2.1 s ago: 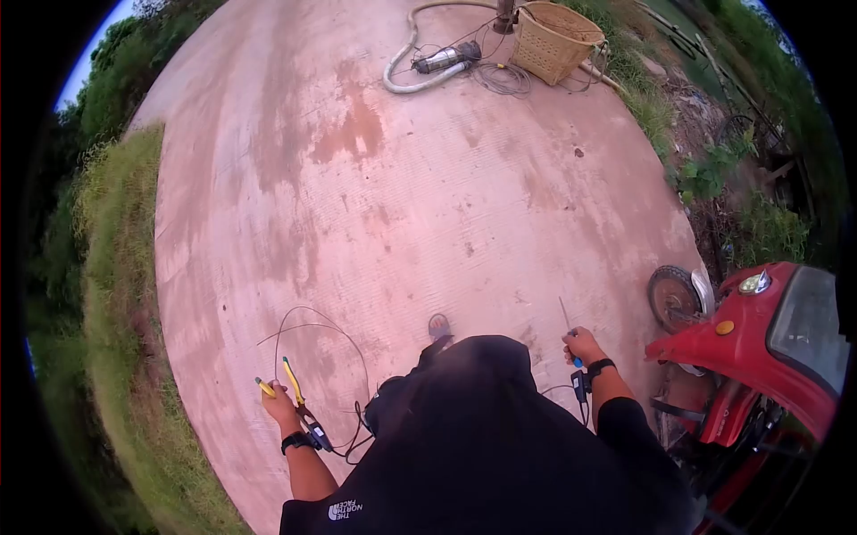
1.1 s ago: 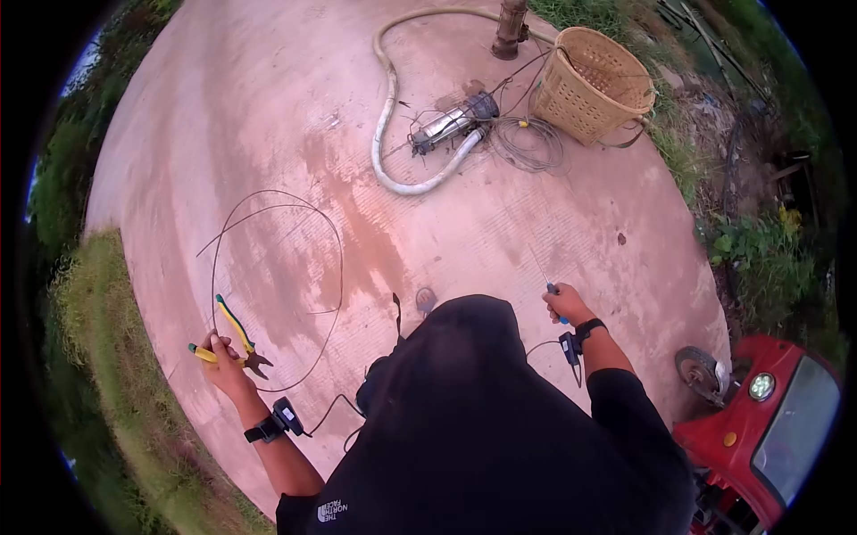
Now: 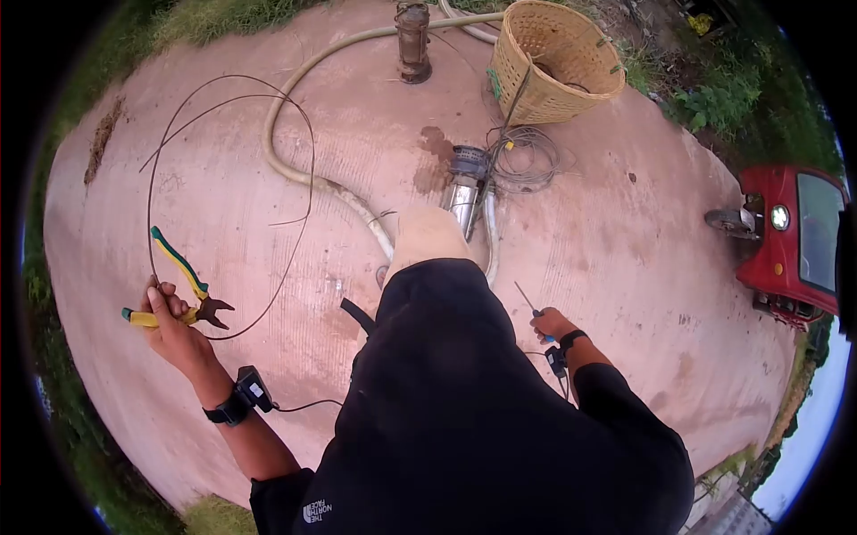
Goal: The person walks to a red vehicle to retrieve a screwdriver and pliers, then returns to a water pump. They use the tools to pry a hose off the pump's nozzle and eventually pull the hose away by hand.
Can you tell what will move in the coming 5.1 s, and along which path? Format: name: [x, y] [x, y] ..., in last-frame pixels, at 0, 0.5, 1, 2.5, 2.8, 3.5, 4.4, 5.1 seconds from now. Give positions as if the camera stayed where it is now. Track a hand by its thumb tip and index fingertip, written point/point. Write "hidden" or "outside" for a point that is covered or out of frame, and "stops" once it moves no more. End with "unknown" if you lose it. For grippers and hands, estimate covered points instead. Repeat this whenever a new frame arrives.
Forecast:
yellow and green pliers: [185, 302] [210, 118] [269, 10] [285, 56] [310, 69] [335, 86] [387, 121] [387, 121]
loop of thin wire: [230, 203] [255, 29] outside outside outside [330, 15] [379, 7] hidden
blue and black screwdriver: [536, 312] [477, 192] [497, 131] [411, 71] [390, 99] [401, 191] [394, 233] [484, 272]
left hand: [152, 286]/[154, 272] [194, 57]/[195, 48] outside [278, 12]/[278, 16] [310, 17]/[312, 21] [333, 52]/[329, 54] [414, 57]/[419, 61] [452, 98]/[455, 102]
right hand: [531, 319]/[535, 322] [471, 194]/[475, 198] [487, 132]/[490, 135] [401, 71]/[404, 76] [380, 98]/[382, 103] [391, 186]/[393, 192] [389, 232]/[384, 236] [481, 270]/[478, 275]

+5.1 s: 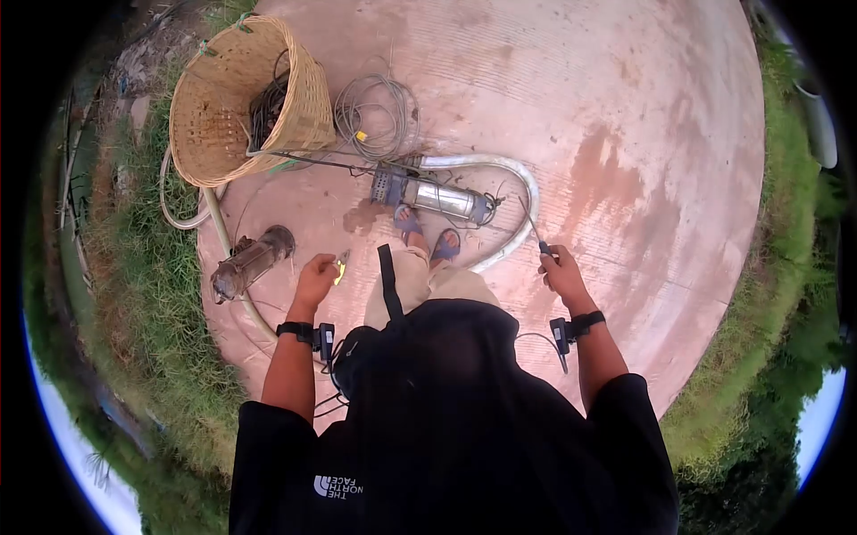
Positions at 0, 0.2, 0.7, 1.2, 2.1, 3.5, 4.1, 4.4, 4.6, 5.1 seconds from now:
blue and black screwdriver: [542, 245] [535, 200] [461, 108] [440, 135] [433, 156] [427, 160] [429, 162] stops
silver and blue water pump: [431, 195] [431, 195] [431, 195] [431, 195] [422, 197] [422, 200] [416, 188] [415, 195] [417, 191] [422, 198]
left hand: [334, 264]/[335, 254] [351, 240]/[353, 232] [380, 192]/[376, 189] [414, 173]/[407, 193] [413, 163]/[406, 151] [411, 163]/[408, 154] [390, 170]/[378, 158] [390, 184]/[368, 182] [403, 185]/[388, 175] [413, 171]/[404, 163]
right hand: [542, 253]/[544, 250] [541, 208]/[541, 208] [471, 117]/[475, 120] [443, 153]/[446, 150] [440, 172]/[441, 166] [434, 174]/[437, 170] [441, 175]/[444, 171] [433, 185]/[437, 183] [437, 183]/[441, 182] [441, 185]/[446, 180]

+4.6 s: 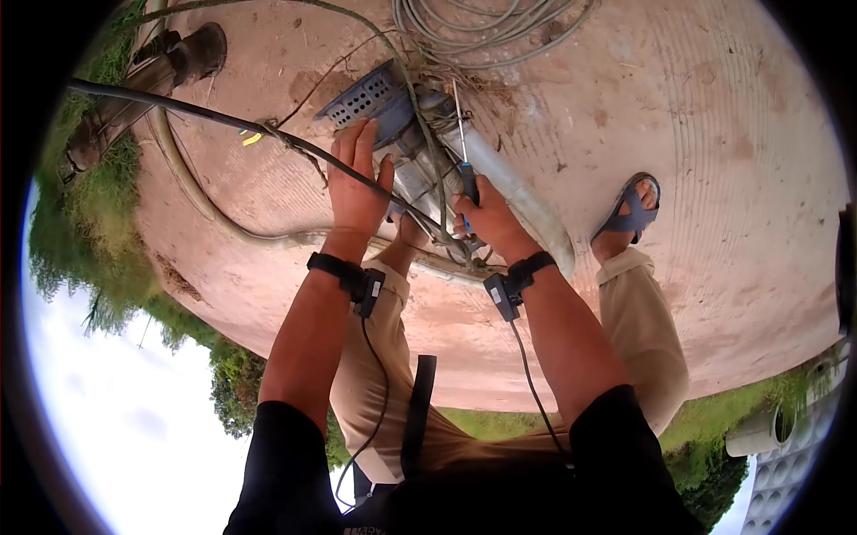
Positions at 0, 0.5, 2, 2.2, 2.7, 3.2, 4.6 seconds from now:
yellow and green pliers: [254, 135] [254, 135] [254, 135] [254, 135] [253, 134] [173, 293] hidden
left hand: [388, 153]/[378, 116] [439, 128]/[438, 105] [294, 359]/[292, 338] [253, 351]/[249, 327] [228, 307]/[226, 289] [172, 315]/[161, 286] outside/[541, 525]
right hand: [451, 193]/[462, 190] [457, 189]/[475, 183] [202, 205]/[209, 196] [227, 168]/[229, 150] [262, 133]/[254, 122] [174, 286]/[163, 275] unknown

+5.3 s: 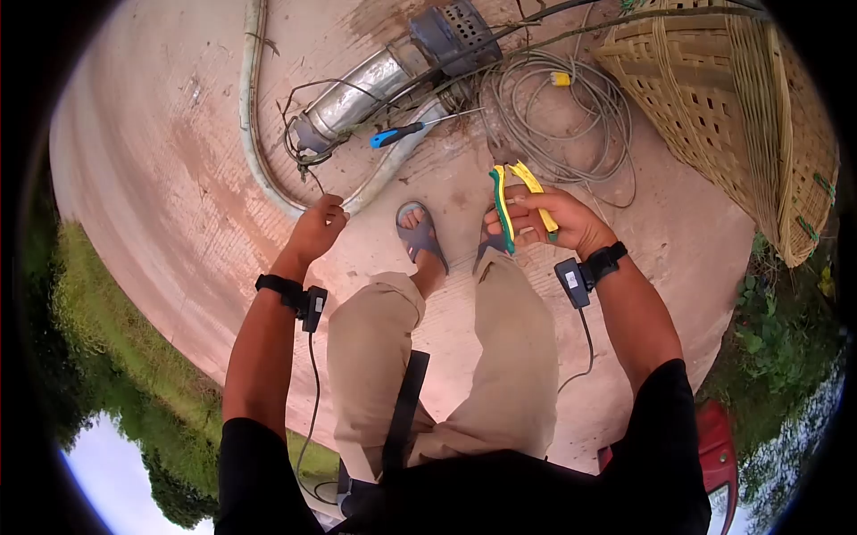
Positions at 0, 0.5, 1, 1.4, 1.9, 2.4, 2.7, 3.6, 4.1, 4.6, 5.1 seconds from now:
yellow and green pliers: [516, 191] [488, 146] [487, 146] [490, 147] [485, 140] [489, 144] [509, 174] [514, 177] stops
blue and black screwdriver: [419, 126] [419, 126] [419, 126] [419, 126] [419, 126] [419, 126] [419, 126] [421, 136] [422, 137] [395, 85] [400, 103]
silver and blue water pump: [382, 80] [382, 80] [382, 80] [382, 80] [382, 80] [382, 80] [382, 80] [382, 80] [386, 62] [391, 54] [385, 53]
long whitish hose: [351, 207] [369, 192] [372, 185] [376, 181] [376, 181] [376, 177] [389, 147] [389, 147] [369, 183] [344, 186] [348, 185]
left hand: [345, 216]/[340, 202] [376, 198]/[366, 169] [377, 195]/[369, 164] [376, 194]/[369, 163] [378, 193]/[370, 165] [377, 192]/[369, 163] [396, 166]/[387, 132] [403, 171]/[401, 146] [379, 196]/[366, 162] [352, 199]/[340, 172] [354, 198]/[344, 169]
right hand: [518, 191]/[497, 191] [493, 145]/[473, 155] [483, 150]/[475, 160] [488, 157]/[487, 159] [481, 143]/[474, 153] [493, 152]/[494, 144] [510, 181]/[506, 163] [421, 138]/[415, 141] [418, 135]/[414, 137] [385, 111]/[383, 116] [362, 131]/[355, 121]

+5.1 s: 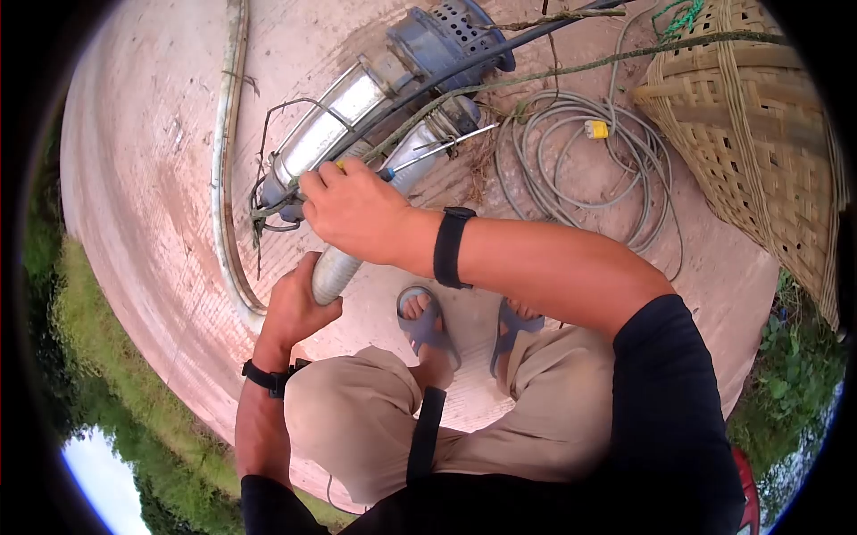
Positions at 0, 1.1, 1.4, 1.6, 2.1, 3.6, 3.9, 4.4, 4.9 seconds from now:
blue and black screwdriver: [388, 173] [520, 108] [500, 90] [522, 85] [501, 80] [493, 31] [490, 20] [491, 15] outside
silver and blue water pump: [372, 96] [344, 74] [324, 77] [322, 84] [324, 84] [294, 77] [281, 64] [275, 46] [267, 48]
long whitish hose: [329, 278] [246, 219] [250, 218] [252, 218] [255, 207] [247, 196] [234, 198] stops
left hand: [336, 296]/[324, 257] [249, 228]/[231, 191] [256, 230]/[237, 194] [260, 228]/[240, 193] [269, 211]/[234, 166] [276, 161]/[258, 136] [251, 160]/[241, 156] [289, 135]/[279, 100] [316, 160]/[317, 120]
right hand: [339, 211]/[329, 198] [582, 117]/[575, 120] [570, 95]/[563, 98] [585, 94]/[579, 97] [562, 85]/[558, 85] [555, 14]/[555, 26] [557, 6]/[555, 18] outside/[553, 1] outside

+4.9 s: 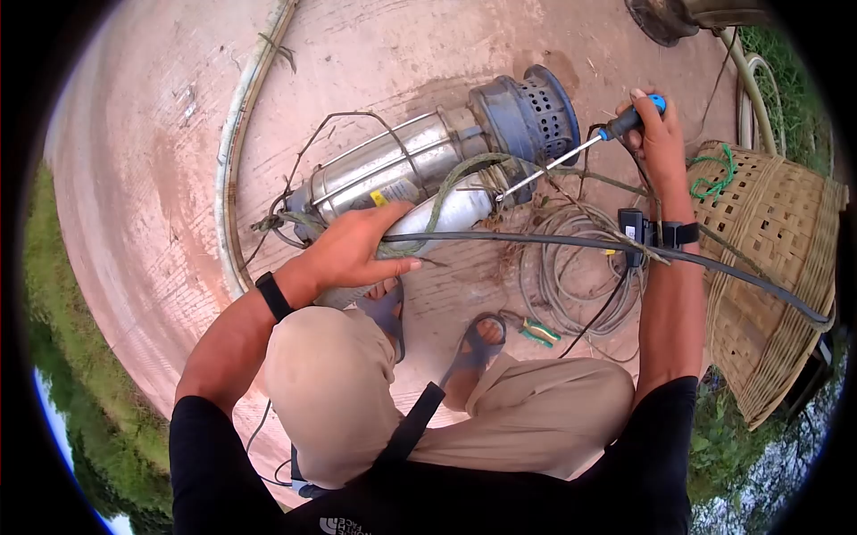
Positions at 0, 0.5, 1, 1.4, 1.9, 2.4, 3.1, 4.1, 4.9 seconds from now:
blue and black screwdriver: [601, 134] [487, 102] [604, 99] [636, 239] [567, 284] [551, 285] [546, 287] [603, 160] [552, 68]
silver and blue water pump: [428, 151] [429, 162] [448, 157] [443, 148] [439, 153] [456, 157] [459, 147] [450, 142] [468, 139]
left hand: [415, 263]/[409, 205] [420, 273]/[419, 214] [418, 274]/[422, 216] [397, 229]/[400, 172] [400, 235]/[403, 173] [427, 214]/[446, 139] [458, 174]/[464, 137] [414, 216]/[440, 130] [443, 192]/[499, 127]
right hand: [634, 87]/[634, 88] [474, 51]/[480, 26] [628, 64]/[621, 65] [664, 290]/[677, 259] [582, 347]/[581, 343] [566, 346]/[564, 343] [558, 353]/[560, 346] [653, 176]/[648, 153] [586, 42]/[582, 45]

